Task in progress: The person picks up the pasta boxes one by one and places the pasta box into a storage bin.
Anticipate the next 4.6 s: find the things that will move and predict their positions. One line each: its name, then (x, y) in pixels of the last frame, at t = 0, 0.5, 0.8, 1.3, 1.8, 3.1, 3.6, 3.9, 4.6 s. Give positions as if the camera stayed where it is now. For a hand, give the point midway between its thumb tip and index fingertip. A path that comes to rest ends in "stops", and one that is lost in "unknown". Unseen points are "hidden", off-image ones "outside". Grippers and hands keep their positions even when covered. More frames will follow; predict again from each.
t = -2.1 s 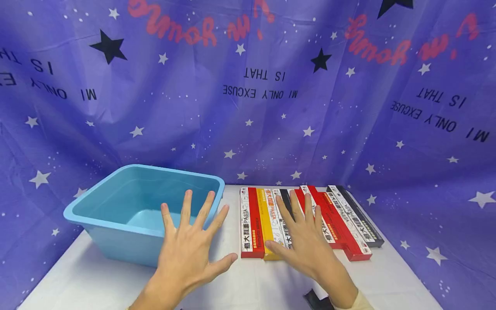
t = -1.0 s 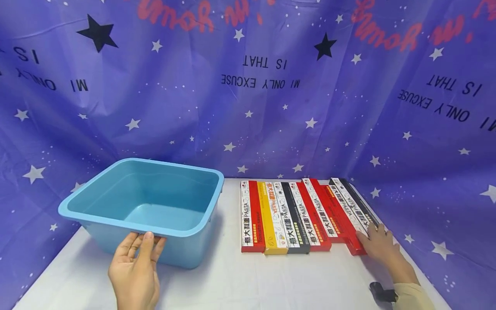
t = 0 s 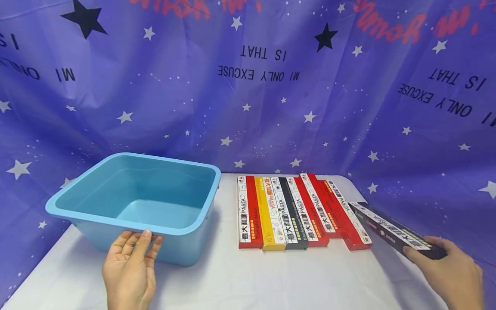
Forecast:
black pasta box: (394, 230) (353, 178) (284, 154) (173, 175) (151, 206) (152, 221) stops
red pasta box: (343, 213) (343, 213) (343, 213) (343, 213) (343, 213) hidden (353, 214) (368, 217) (336, 163)
right hand: (416, 243) (378, 189) (318, 162) (200, 167) (167, 199) unknown

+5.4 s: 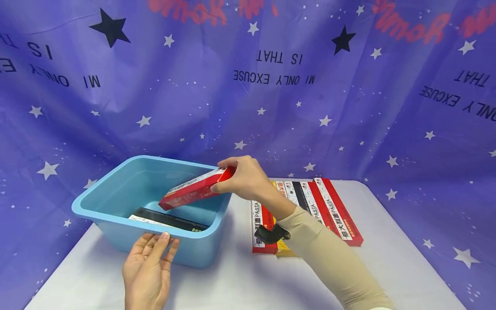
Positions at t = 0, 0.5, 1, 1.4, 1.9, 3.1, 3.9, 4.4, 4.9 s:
red pasta box: (197, 189) (180, 198) (173, 213) stops
red pasta box: (338, 211) (338, 211) (338, 211) (338, 211) (334, 208) (387, 232) (224, 161) (175, 191) (179, 199)
right hand: (214, 176) (202, 188) (241, 186) (330, 195) (345, 234) (435, 241) (276, 158) (199, 185) (221, 187)

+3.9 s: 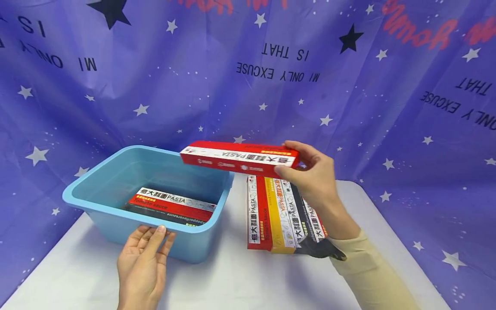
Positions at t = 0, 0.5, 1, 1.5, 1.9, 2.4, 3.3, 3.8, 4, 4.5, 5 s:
red pasta box: (239, 158) (179, 186) (186, 195) stops
red pasta box: (313, 220) (313, 220) (313, 220) (313, 220) (323, 209) (337, 227) (353, 206) (269, 174) (230, 170) (181, 202) (163, 211)
right hand: (280, 156) (198, 179) (220, 183) (309, 217) (325, 231) (350, 251) (390, 218) (309, 175) (264, 166) (194, 192) (197, 202)

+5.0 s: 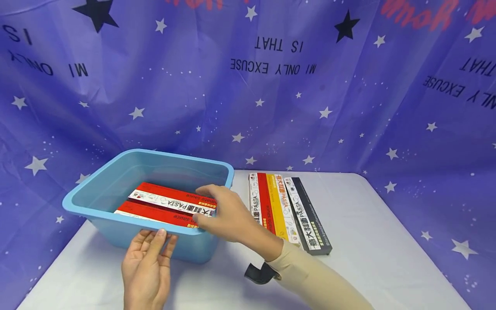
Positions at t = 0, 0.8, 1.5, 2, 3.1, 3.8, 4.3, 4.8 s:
black pasta box: (307, 214) (307, 214) (327, 229) (348, 231) (237, 172) (171, 186) (176, 190) (176, 190)
right hand: (195, 204) (308, 219) (345, 269) (375, 246) (270, 170) (203, 184) (247, 182) (282, 225)

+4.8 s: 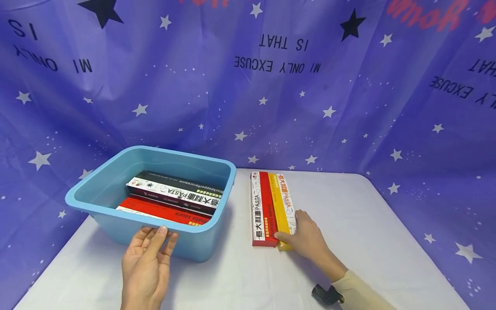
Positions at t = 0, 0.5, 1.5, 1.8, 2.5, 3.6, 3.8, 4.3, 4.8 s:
yellow pasta box: (283, 206) (303, 220) (271, 157) (204, 168) (161, 202) (160, 208) stops
red pasta box: (263, 208) (263, 208) (263, 208) (263, 208) (263, 208) (270, 206) (277, 211) (307, 207) (311, 176)
right hand: (283, 225) (322, 244) (307, 162) (235, 164) (187, 197) (278, 240) (291, 241) (332, 215) (350, 180)

